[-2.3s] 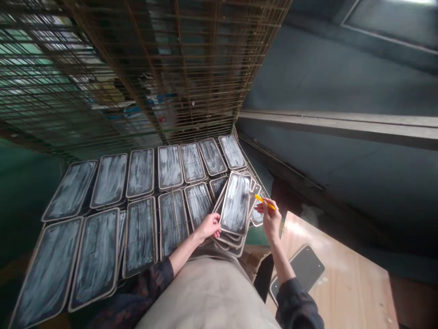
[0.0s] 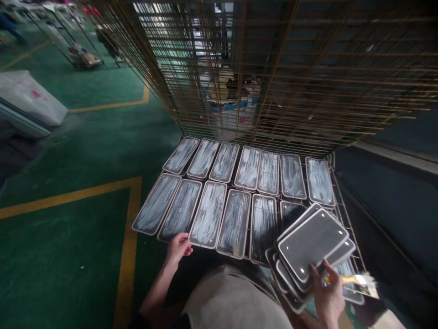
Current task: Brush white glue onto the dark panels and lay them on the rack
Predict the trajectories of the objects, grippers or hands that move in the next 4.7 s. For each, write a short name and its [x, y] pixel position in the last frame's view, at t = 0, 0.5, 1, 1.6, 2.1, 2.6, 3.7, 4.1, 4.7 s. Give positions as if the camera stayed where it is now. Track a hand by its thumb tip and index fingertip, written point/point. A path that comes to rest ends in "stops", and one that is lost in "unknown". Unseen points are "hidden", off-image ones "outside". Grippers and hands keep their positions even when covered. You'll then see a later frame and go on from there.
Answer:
yellow-handled glue brush: [350, 280] [348, 283] [385, 285] [380, 257] [363, 245] [343, 284] [343, 231] [334, 276] [361, 238]
dark rounded panel with beige border: [312, 244] [312, 244] [321, 247] [320, 252] stops
left hand: [193, 239]/[190, 236] [231, 250]/[228, 251] [297, 251]/[293, 238] [289, 253]/[290, 248] [295, 259]/[290, 252] [295, 258]/[291, 258] [293, 259]/[295, 258] stops
right hand: [314, 267]/[326, 264] [319, 271]/[329, 266] [360, 290]/[354, 273] [382, 266]/[375, 253] [366, 256]/[359, 245] [350, 301]/[339, 288] [350, 241]/[342, 234] [350, 282]/[336, 277] [366, 247]/[357, 239]

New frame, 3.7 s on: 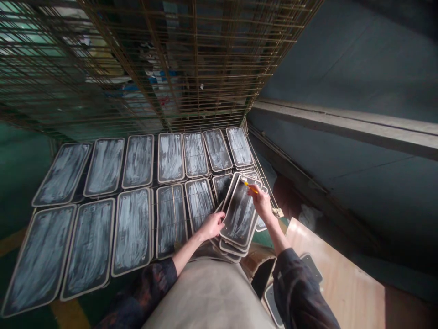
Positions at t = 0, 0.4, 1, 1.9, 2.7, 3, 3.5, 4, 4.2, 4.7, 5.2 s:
yellow-handled glue brush: [249, 186] [244, 226] [260, 185] [239, 225] [256, 229] [257, 212] [258, 246] [267, 213] [272, 199] [259, 185] [257, 188]
right hand: [253, 191]/[249, 187] [253, 224]/[247, 225] [263, 190]/[259, 187] [244, 234]/[240, 228] [265, 232]/[262, 228] [264, 221]/[260, 216] [269, 247]/[264, 242] [276, 214]/[272, 213] [280, 201]/[276, 200] [268, 189]/[263, 187] [268, 188]/[263, 189]

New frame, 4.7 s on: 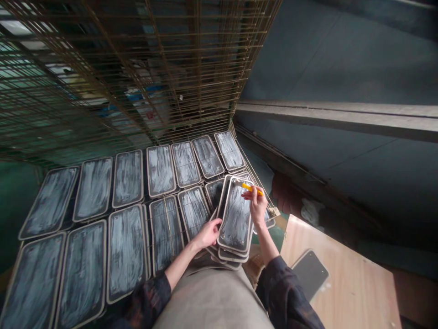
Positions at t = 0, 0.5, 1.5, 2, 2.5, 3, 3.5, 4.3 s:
yellow-handled glue brush: [248, 187] [246, 190] [274, 218] [262, 222] [263, 218] [262, 219] [261, 219] [287, 264]
dark rounded panel with beige border: [236, 215] [236, 214] [239, 214] [246, 203] [215, 164] [190, 155] [189, 161] [188, 164]
left hand: [221, 234]/[224, 225] [221, 234]/[225, 226] [223, 233]/[227, 228] [223, 208]/[229, 199] [201, 172]/[204, 167] [185, 168]/[183, 167] [183, 178]/[182, 175] [220, 208]/[218, 205]
right hand: [256, 190]/[252, 188] [257, 189]/[253, 190] [267, 223]/[265, 216] [248, 229]/[248, 223] [245, 228]/[247, 219] [244, 227]/[247, 220] [245, 227]/[247, 220] [276, 276]/[271, 260]

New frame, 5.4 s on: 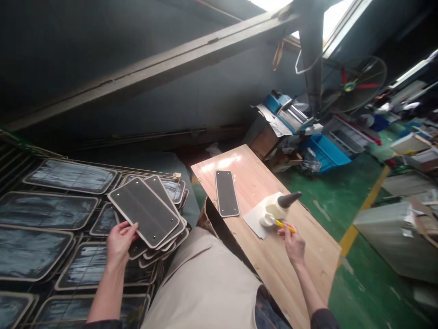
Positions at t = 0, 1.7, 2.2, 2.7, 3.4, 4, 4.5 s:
yellow-handled glue brush: [280, 224] [279, 234] [278, 234] [276, 234] [165, 194] [125, 181] [124, 182]
left hand: [140, 225]/[132, 223] [152, 241]/[146, 244] [152, 241]/[146, 244] [151, 240]/[146, 243] [146, 238]/[141, 242] stops
right hand: [285, 227]/[283, 225] [287, 238]/[289, 237] unknown

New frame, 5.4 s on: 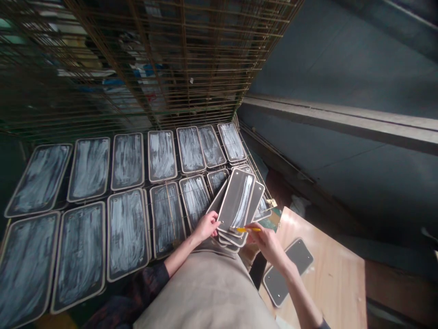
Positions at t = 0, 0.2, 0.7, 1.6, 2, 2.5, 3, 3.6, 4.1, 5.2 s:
yellow-handled glue brush: [245, 229] [246, 205] [242, 178] [236, 203] [237, 230] [256, 184] [255, 182] [244, 215] [242, 228] [268, 213]
left hand: [223, 222]/[218, 221] [222, 221]/[219, 220] [220, 222]/[220, 211] [219, 222]/[220, 211] [220, 222]/[220, 211] [219, 221]/[221, 211] [219, 221]/[221, 212] [219, 222]/[221, 212] [219, 223]/[221, 212] [223, 221]/[223, 217]
right hand: [251, 230]/[246, 230] [254, 203]/[250, 204] [245, 182]/[242, 179] [242, 207]/[238, 204] [246, 232]/[241, 230] [260, 188]/[257, 185] [258, 185]/[254, 183] [251, 222]/[246, 218] [249, 238]/[244, 233] [268, 224]/[267, 214]

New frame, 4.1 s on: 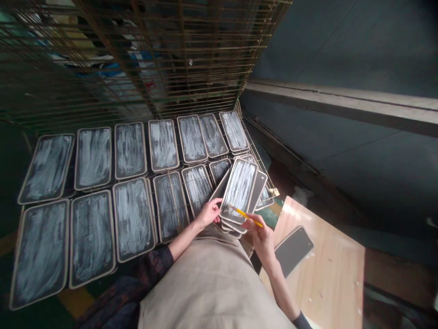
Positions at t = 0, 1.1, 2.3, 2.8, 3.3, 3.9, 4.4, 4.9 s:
yellow-handled glue brush: [244, 215] [270, 200] [262, 198] [261, 198] [261, 199] [270, 204] [267, 206] [264, 205]
dark rounded panel with beige border: [239, 191] [240, 190] [224, 132] [220, 133] stops
dark rounded panel with beige border: [255, 196] [255, 196] [255, 196] [255, 196] [255, 196] [247, 196] [245, 196] [244, 194]
left hand: [222, 211]/[223, 201] [226, 208]/[226, 205] [222, 145]/[219, 141] [217, 151]/[213, 146] unknown
right hand: [251, 224]/[247, 219] [271, 211]/[269, 201] [244, 205]/[248, 199] [243, 205]/[247, 199] [244, 205]/[247, 200] [252, 211]/[254, 204] [250, 214]/[253, 205] [246, 213]/[248, 204]

